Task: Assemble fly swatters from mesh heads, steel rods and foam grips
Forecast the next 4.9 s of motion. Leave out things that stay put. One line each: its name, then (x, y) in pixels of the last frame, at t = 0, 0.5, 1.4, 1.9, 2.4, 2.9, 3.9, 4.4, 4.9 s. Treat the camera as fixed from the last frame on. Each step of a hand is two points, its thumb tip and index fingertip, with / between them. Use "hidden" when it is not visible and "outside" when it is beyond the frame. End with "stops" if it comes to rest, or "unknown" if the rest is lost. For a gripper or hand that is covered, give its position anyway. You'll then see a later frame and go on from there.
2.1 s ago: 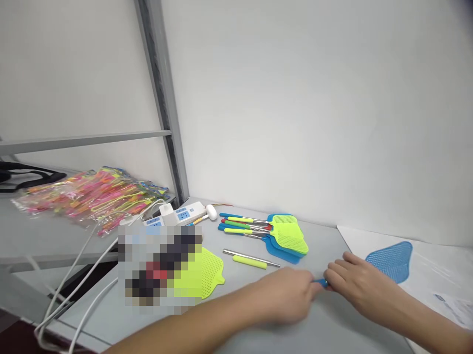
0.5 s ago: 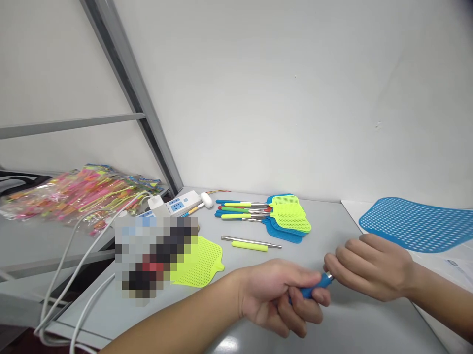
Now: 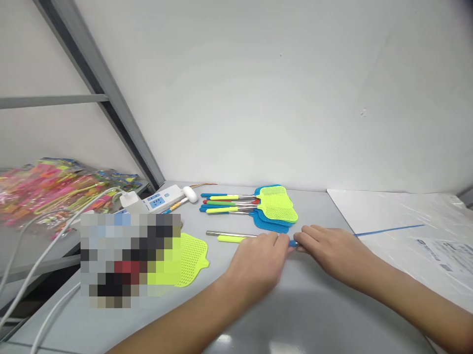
blue mesh swatter head: (390, 230) (386, 217) (369, 213) (365, 214) (364, 216) (368, 214) (312, 218) (313, 218) (316, 223)
steel rod: (308, 257) (304, 249) (298, 241) (297, 240) (297, 243) (294, 242) (245, 247) (243, 259) (250, 297)
blue foam grip: (288, 244) (282, 259) (243, 251) (242, 245) (242, 244) (234, 243) stops
left hand: (290, 249)/(282, 254) (290, 249)/(280, 275) (245, 253)/(251, 247) (244, 246)/(248, 245) (247, 249)/(247, 238) (294, 262)/(289, 242) (277, 238)/(271, 242) (282, 243)/(276, 255) (296, 249)/(294, 272)
right hand: (302, 246)/(306, 252) (311, 239)/(307, 238) (311, 237)/(298, 233) (309, 238)/(297, 234) (308, 239)/(296, 236) (308, 240)/(296, 233) (311, 237)/(290, 220) (309, 233)/(290, 221) (308, 245)/(295, 227)

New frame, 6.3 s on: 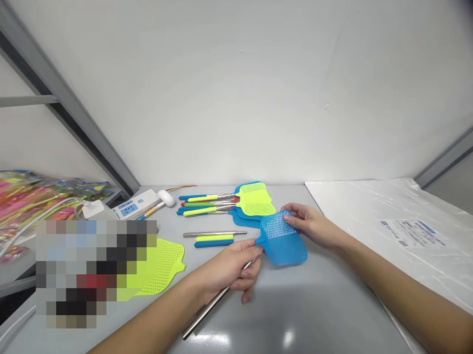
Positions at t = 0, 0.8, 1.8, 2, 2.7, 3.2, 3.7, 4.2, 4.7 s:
blue mesh swatter head: (282, 239) (278, 250) (160, 286) (162, 278) (160, 273) (149, 270) stops
steel rod: (218, 298) hidden hidden hidden hidden hidden hidden (188, 233) (194, 239)
left hand: (264, 246)/(266, 259) (256, 267)/(247, 269) (101, 324)/(122, 314) (111, 310)/(126, 305) (56, 304)/(94, 310) (142, 206)/(147, 221) (222, 195)/(235, 211) (232, 221)/(233, 226) (230, 226)/(235, 232)
right hand: (284, 218)/(279, 218) (262, 226)/(258, 209) (172, 290)/(127, 296) (169, 283)/(148, 282) (152, 322)/(144, 287) (162, 315)/(175, 321) (229, 251)/(230, 263) (249, 234)/(244, 217) (248, 242)/(242, 228)

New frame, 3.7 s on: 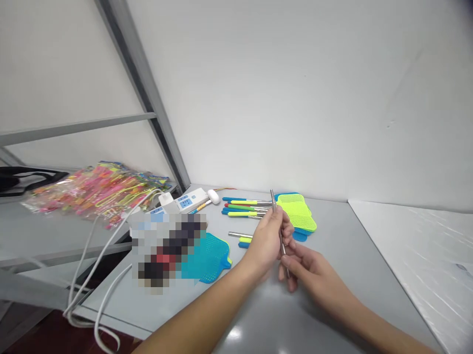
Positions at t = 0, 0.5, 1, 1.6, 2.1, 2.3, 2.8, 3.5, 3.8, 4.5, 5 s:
steel rod: (281, 239) (268, 233) (266, 238) (269, 240) (268, 238) (264, 240) stops
neon yellow mesh swatter head: (297, 211) (297, 211) (297, 211) (297, 211) (297, 211) (297, 211) (297, 211) (304, 201) (361, 165) (283, 202) (268, 215)
steel rod with yellow foam grip: (250, 213) (250, 213) (250, 213) (250, 213) (250, 213) (250, 213) (250, 213) (258, 205) (303, 221) (327, 281) (331, 268)
left hand: (279, 203)/(288, 219) (277, 227)/(275, 232) (273, 232)/(275, 238) (280, 255)/(277, 243) (278, 253)/(279, 241) (277, 253)/(278, 241) (277, 234)/(272, 231) (258, 206)/(261, 208) (300, 231)/(300, 230) (291, 215)/(291, 233) (291, 224)/(288, 236)
right hand: (281, 255)/(279, 267) (292, 243)/(287, 226) (290, 251)/(283, 236) (291, 253)/(288, 240) (285, 261)/(285, 240) (283, 262)/(286, 238) (284, 261)/(286, 237) (289, 254)/(285, 232) (333, 223)/(328, 207) (303, 235)/(298, 250) (306, 248)/(303, 255)

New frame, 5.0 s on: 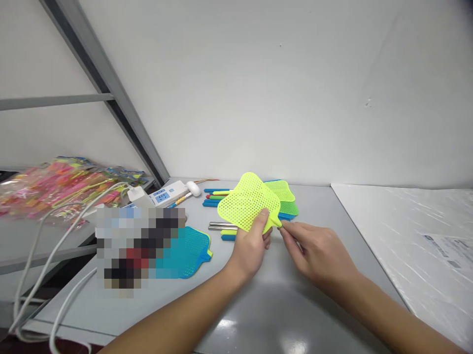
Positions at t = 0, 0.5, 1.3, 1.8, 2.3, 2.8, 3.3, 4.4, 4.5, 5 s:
neon yellow mesh swatter head: (249, 204) (245, 206) (243, 211) (242, 203) (242, 204) (236, 202) (238, 193) (223, 283) (232, 275) (238, 236)
steel rod with yellow foam grip: (309, 251) (311, 236) (318, 231) (309, 238) (314, 236) (321, 241) (320, 236) (396, 229) (383, 229) (337, 240)
left hand: (269, 210)/(266, 223) (263, 209)/(266, 229) (264, 211)/(266, 229) (265, 207)/(264, 226) (265, 207)/(265, 226) (254, 204)/(258, 223) (258, 198)/(259, 214) (276, 264)/(255, 264) (280, 267)/(263, 264) (285, 256)/(260, 243)
right hand: (284, 233)/(282, 240) (287, 223)/(283, 233) (287, 224)/(290, 228) (286, 227)/(278, 225) (284, 225)/(277, 223) (285, 227)/(280, 227) (285, 220)/(284, 226) (309, 247)/(296, 238) (308, 242)/(299, 235) (287, 238)/(294, 247)

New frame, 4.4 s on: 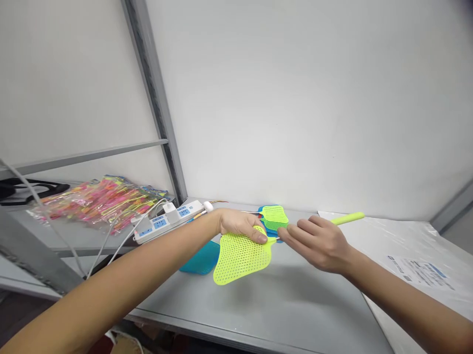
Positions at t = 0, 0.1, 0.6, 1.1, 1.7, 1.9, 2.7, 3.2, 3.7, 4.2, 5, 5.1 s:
neon yellow mesh swatter head: (242, 257) (246, 256) (249, 234) (224, 248) (186, 268) (190, 260) (200, 256) stops
steel rod with yellow foam grip: (325, 225) (323, 227) (310, 241) (310, 227) (241, 262) (234, 262) (241, 261) (255, 260) (294, 239) (286, 244) (279, 239) (280, 240)
left hand: (272, 241)/(259, 253) (273, 245)/(264, 255) (277, 245)/(263, 242) (245, 238)/(244, 247) (204, 255)/(211, 255) (190, 228)/(194, 225) (205, 277)/(215, 260) (208, 278)/(219, 263) (289, 249)/(286, 252) (283, 253)/(275, 252) (276, 245)/(272, 249) (276, 245)/(272, 246)
right hand: (289, 238)/(283, 234) (291, 237)/(285, 233) (280, 240)/(285, 248) (289, 234)/(279, 232) (222, 271)/(210, 265) (217, 268)/(210, 265) (225, 267)/(218, 264) (234, 264)/(228, 262) (297, 214)/(300, 222) (291, 229)/(290, 242) (301, 223)/(306, 210) (291, 236)/(290, 225)

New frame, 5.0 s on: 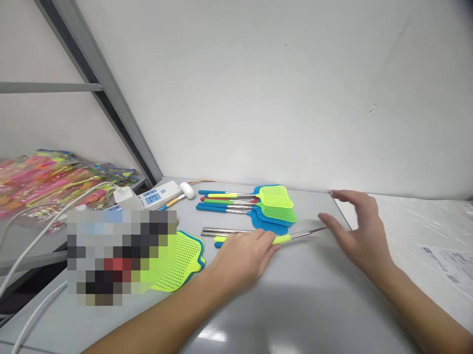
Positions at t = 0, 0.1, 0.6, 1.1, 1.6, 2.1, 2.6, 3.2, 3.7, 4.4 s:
steel rod with yellow foam grip: (282, 239) (283, 240) (282, 250) (293, 265) (293, 257) (290, 264) (301, 273) (302, 281) (291, 249) (305, 272)
left hand: (277, 249)/(271, 252) (278, 249)/(272, 247) (277, 254)/(266, 260) (290, 261)/(272, 287) (279, 258)/(281, 258) (282, 270)/(282, 276) (303, 264)/(294, 290) (302, 268)/(284, 294) (285, 251)/(279, 249) (301, 261)/(298, 291)
right hand: (317, 217)/(324, 197) (302, 237)/(300, 219) (293, 252)/(297, 259) (294, 251)/(307, 260) (291, 255)/(300, 263) (295, 253)/(294, 261) (295, 246)/(310, 261) (292, 251)/(308, 257) (293, 250)/(303, 262) (298, 242)/(320, 260)

